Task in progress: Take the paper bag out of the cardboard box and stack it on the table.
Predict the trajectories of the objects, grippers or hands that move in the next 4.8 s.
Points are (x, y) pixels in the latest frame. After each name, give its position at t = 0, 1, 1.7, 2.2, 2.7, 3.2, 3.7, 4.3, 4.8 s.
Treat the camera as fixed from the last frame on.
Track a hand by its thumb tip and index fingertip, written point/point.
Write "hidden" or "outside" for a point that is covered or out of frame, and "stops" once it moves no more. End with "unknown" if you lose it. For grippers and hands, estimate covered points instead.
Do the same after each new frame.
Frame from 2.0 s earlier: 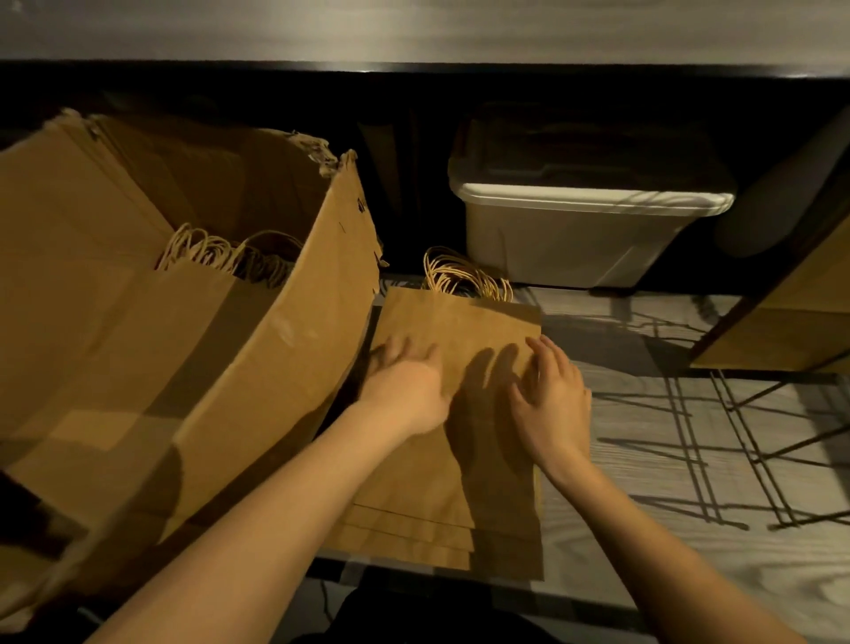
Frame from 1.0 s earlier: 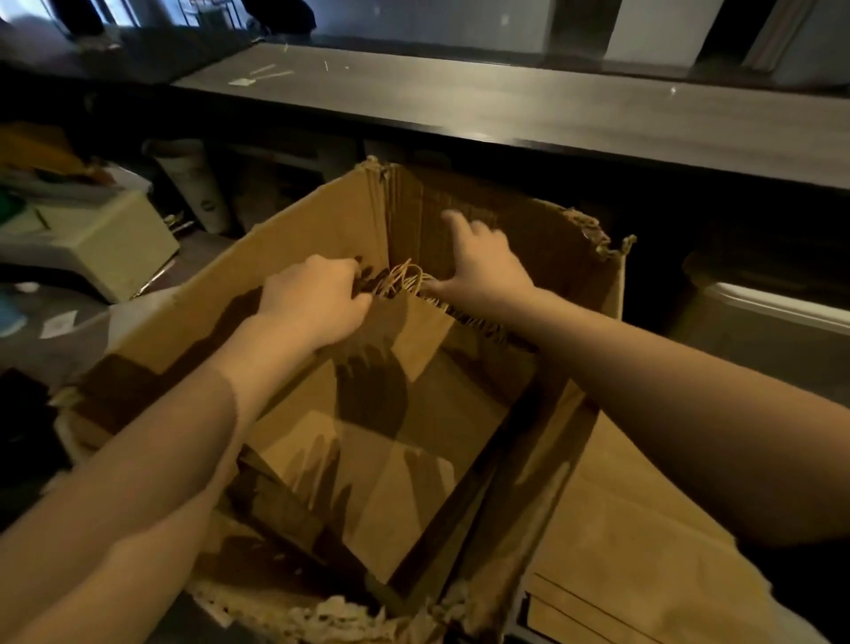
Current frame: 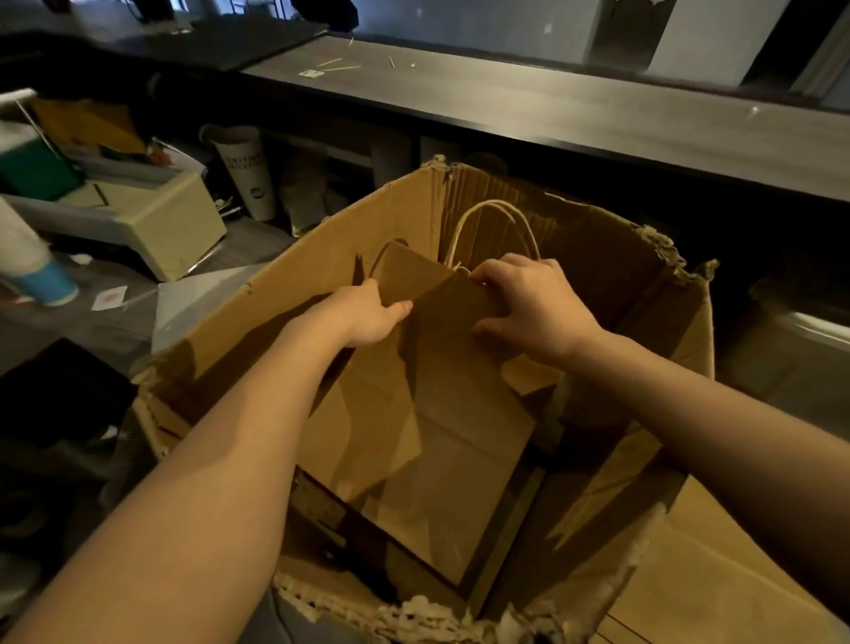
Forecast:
large brown paper bag: (418, 412) (501, 348) outside outside (729, 555) (727, 557) (706, 587) stops
left hand: (412, 300)/(376, 281) (430, 156)/(432, 200) (759, 251)/(714, 289) (821, 466)/(792, 424) (645, 493)/(619, 429) (724, 473)/(670, 412) outside (457, 236)/(454, 222) (405, 299)/(406, 297)
right hand: (469, 317)/(465, 266) (642, 187)/(637, 144) outside outside (790, 587)/(832, 560) (795, 522)/(836, 497) (767, 301)/(753, 274) (453, 258)/(459, 200) (414, 370)/(442, 276)

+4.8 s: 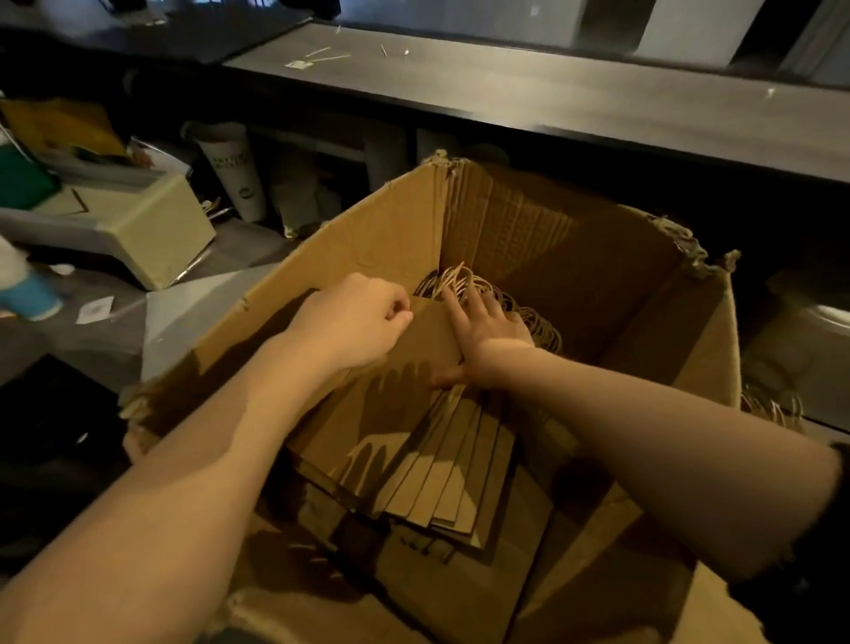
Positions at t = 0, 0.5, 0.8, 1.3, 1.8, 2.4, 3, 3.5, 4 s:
small brown paper bag: (372, 405) (373, 398) (362, 418) (388, 324) (376, 333) (347, 317) (351, 314) (348, 325) (407, 324)
small brown paper bag with white label: hidden hidden hidden (404, 435) (404, 435) (404, 435) (374, 437) (391, 423) (753, 434)
left hand: (414, 308)/(413, 304) (412, 310)/(403, 308) (398, 309)/(391, 307) (384, 231)/(361, 235) (337, 199)/(333, 256) (297, 188)/(300, 234) (304, 185)/(306, 235) (299, 199)/(301, 253) (392, 213)/(388, 225)
right hand: (423, 379)/(447, 278) (431, 380)/(445, 272) (431, 372)/(431, 284) (456, 229)/(470, 193) (516, 222)/(503, 228) (426, 381)/(450, 303) (436, 337)/(433, 283) (416, 355)/(412, 328) (588, 265)/(582, 239)

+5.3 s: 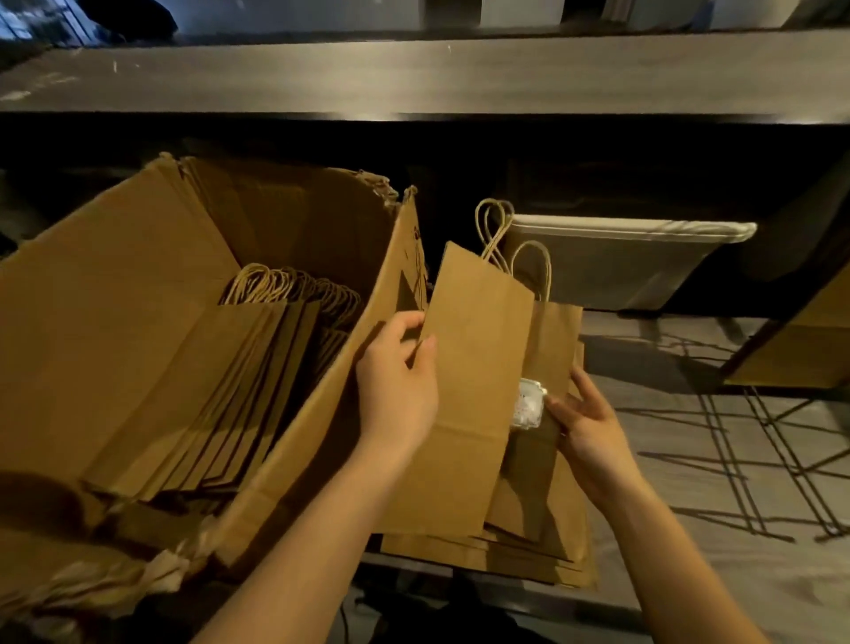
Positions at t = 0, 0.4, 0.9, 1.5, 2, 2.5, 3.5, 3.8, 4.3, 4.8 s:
small brown paper bag: (458, 392) (494, 454) (521, 468) (496, 427) (488, 438) (488, 438) (645, 441) (650, 449) stops
small brown paper bag with white label: (538, 418) (564, 455) (560, 414) (557, 374) hidden hidden (737, 575) (703, 578) hidden hidden
left hand: (430, 334)/(431, 305) (442, 383)/(441, 360) (493, 420)/(464, 373) (469, 431)/(438, 390) (508, 365)/(492, 318) (491, 416)/(449, 370) (653, 431)/(599, 401) (648, 436)/(612, 403) (401, 117)/(413, 132) (76, 210)/(102, 213)
right hand: (546, 390)/(554, 352) (548, 396)/(547, 371) (549, 436)/(561, 417) (507, 430)/(551, 385) (498, 318)/(489, 293) (519, 370)/(529, 343) (710, 426)/(717, 394) (691, 413)/(689, 387) (420, 140)/(405, 123) (140, 225)/(126, 158)

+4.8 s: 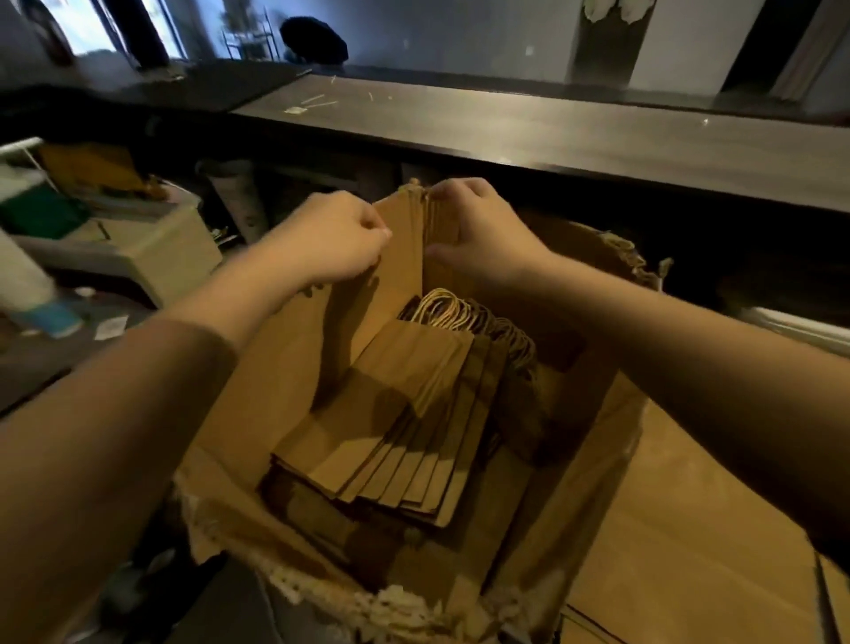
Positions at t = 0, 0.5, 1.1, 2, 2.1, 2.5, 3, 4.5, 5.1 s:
small brown paper bag: (359, 398) (359, 398) (350, 412) (342, 418) (342, 421) (343, 420) (346, 421) (756, 393) outside
small brown paper bag: hidden hidden hidden (397, 370) (397, 370) (397, 370) (406, 367) outside outside
left hand: (395, 230)/(400, 233) (388, 320)/(395, 323) (387, 321)/(391, 321) (374, 306)/(369, 287) (375, 309)/(368, 290) (376, 308)/(370, 290) (373, 315)/(368, 287) (831, 263)/(791, 200) outside
right hand: (423, 249)/(426, 188) (402, 399)/(410, 307) (408, 405)/(427, 319) (403, 286)/(398, 279) (424, 270)/(417, 275) (408, 380)/(438, 310) (426, 364)/(429, 305) outside outside

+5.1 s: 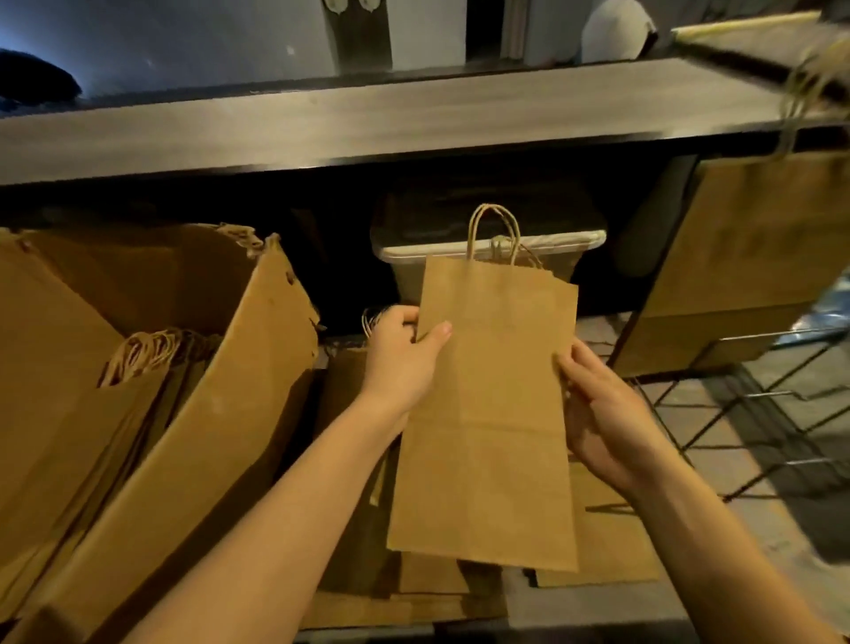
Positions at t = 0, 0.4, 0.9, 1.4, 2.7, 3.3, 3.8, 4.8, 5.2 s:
small brown paper bag: (485, 412) (499, 453) (520, 465) (582, 483) (477, 466) stops
small brown paper bag: (564, 345) (605, 458) (587, 417) hidden hidden hidden hidden hidden hidden
small brown paper bag: hidden hidden hidden hidden (26, 514) (26, 514) (26, 514) outside (60, 381)
small brown paper bag: hidden hidden hidden hidden hidden hidden hidden outside (53, 489)
left hand: (448, 317)/(438, 306) (457, 373)/(451, 361) (451, 403)/(446, 381) (524, 444)/(501, 407) (38, 258)/(77, 244) outside/(1, 377) (4, 412)/(25, 391) (9, 463)/outside (89, 480)/(69, 454)
right hand: (553, 345)/(530, 324) (609, 396)/(601, 372) (593, 431)/(575, 427) (614, 458)/(617, 451) (127, 255)/(120, 240) (51, 422)/(88, 330) (94, 473)/(102, 378) (43, 301)/(37, 229) (90, 268)/(82, 217)

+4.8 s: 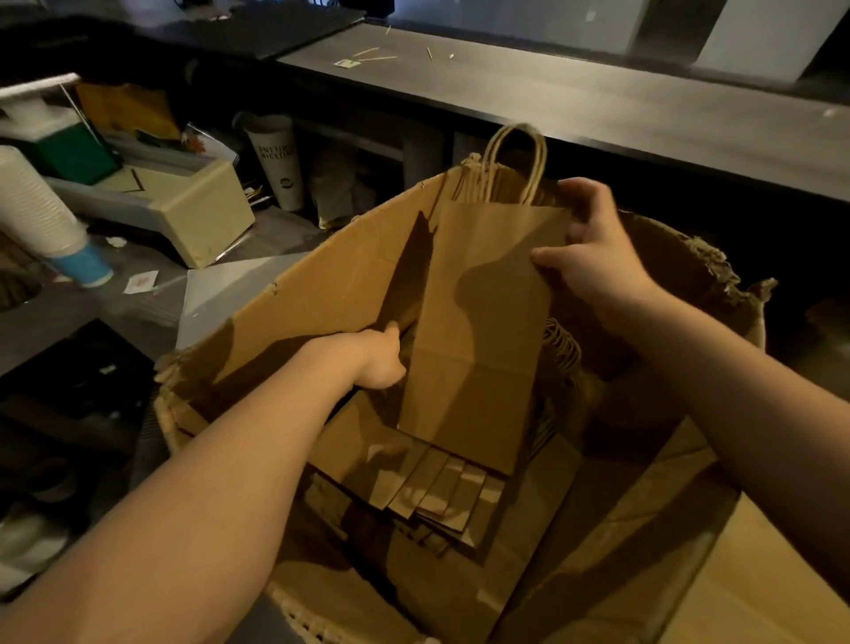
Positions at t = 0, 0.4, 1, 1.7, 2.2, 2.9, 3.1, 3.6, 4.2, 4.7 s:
small brown paper bag: (478, 332) (545, 346) (541, 350) (611, 267) outside outside outside outside hidden hidden
small brown paper bag: (365, 432) (410, 395) (403, 405) (468, 402) (801, 585) outside outside outside outside outside
left hand: (404, 361)/(385, 313) (441, 406)/(418, 366) (410, 313)/(432, 242) (631, 334)/(665, 258) outside outside outside outside outside outside
right hand: (528, 251)/(555, 180) (586, 239)/(605, 185) (602, 242)/(573, 227) (616, 249)/(595, 274) outside outside outside outside outside outside

